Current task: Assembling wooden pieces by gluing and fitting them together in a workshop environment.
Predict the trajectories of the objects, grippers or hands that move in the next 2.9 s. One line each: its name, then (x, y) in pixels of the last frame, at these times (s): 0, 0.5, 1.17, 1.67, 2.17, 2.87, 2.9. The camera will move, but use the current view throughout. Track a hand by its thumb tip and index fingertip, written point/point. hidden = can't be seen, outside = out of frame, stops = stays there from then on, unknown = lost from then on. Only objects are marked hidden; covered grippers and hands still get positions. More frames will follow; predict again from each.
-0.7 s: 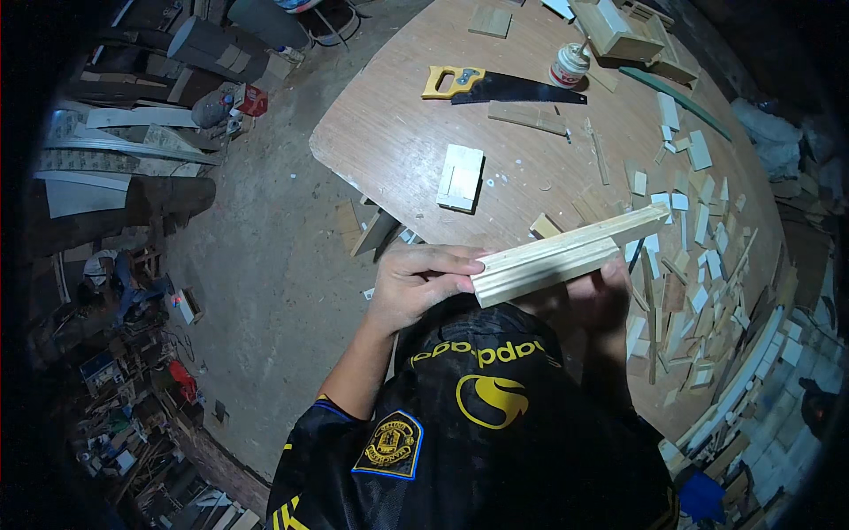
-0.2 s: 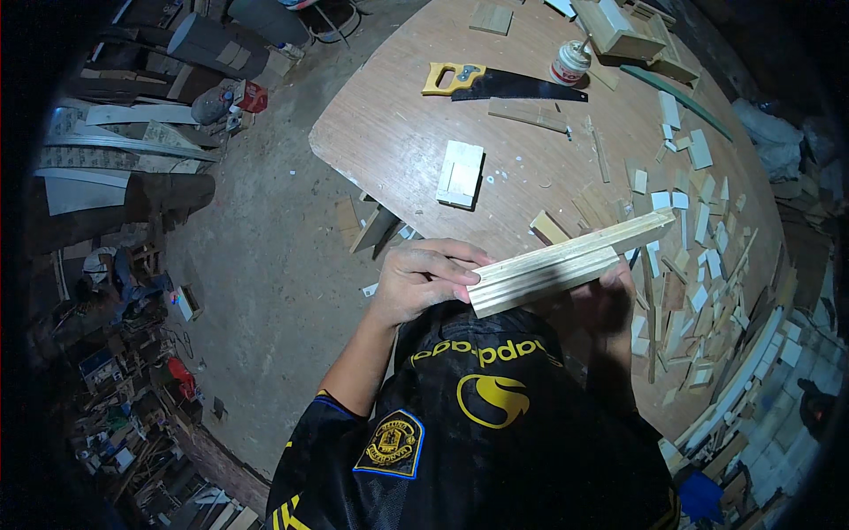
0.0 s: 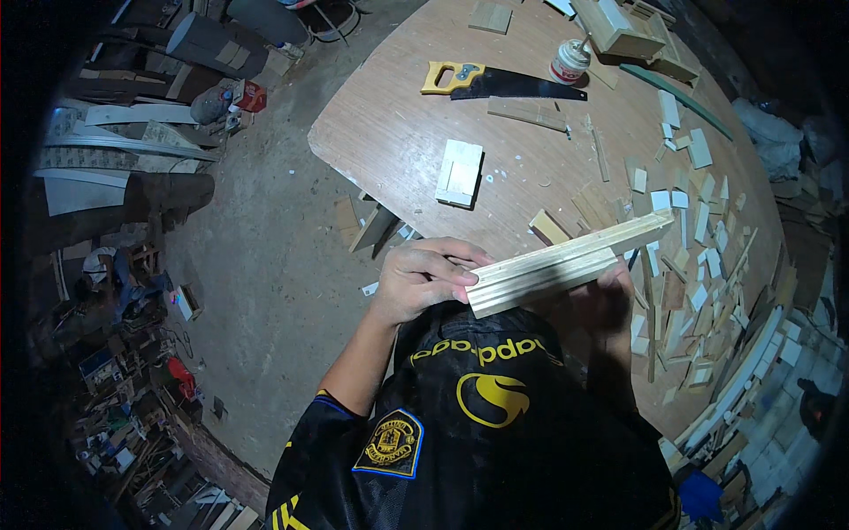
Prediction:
stack of pale wooden strips: (561, 265) (558, 266) (562, 184) (552, 170) (549, 162) stops
left hand: (468, 299)/(471, 283) (463, 299)/(464, 288) (541, 204)/(543, 177) (540, 185)/(538, 171) (538, 174)/(534, 165) stops
right hand: (612, 274)/(584, 235) (600, 274)/(574, 236) (555, 190)/(557, 195) (542, 180)/(545, 184) (538, 174)/(544, 178) (538, 178)/(549, 181) (540, 177)/(553, 178)

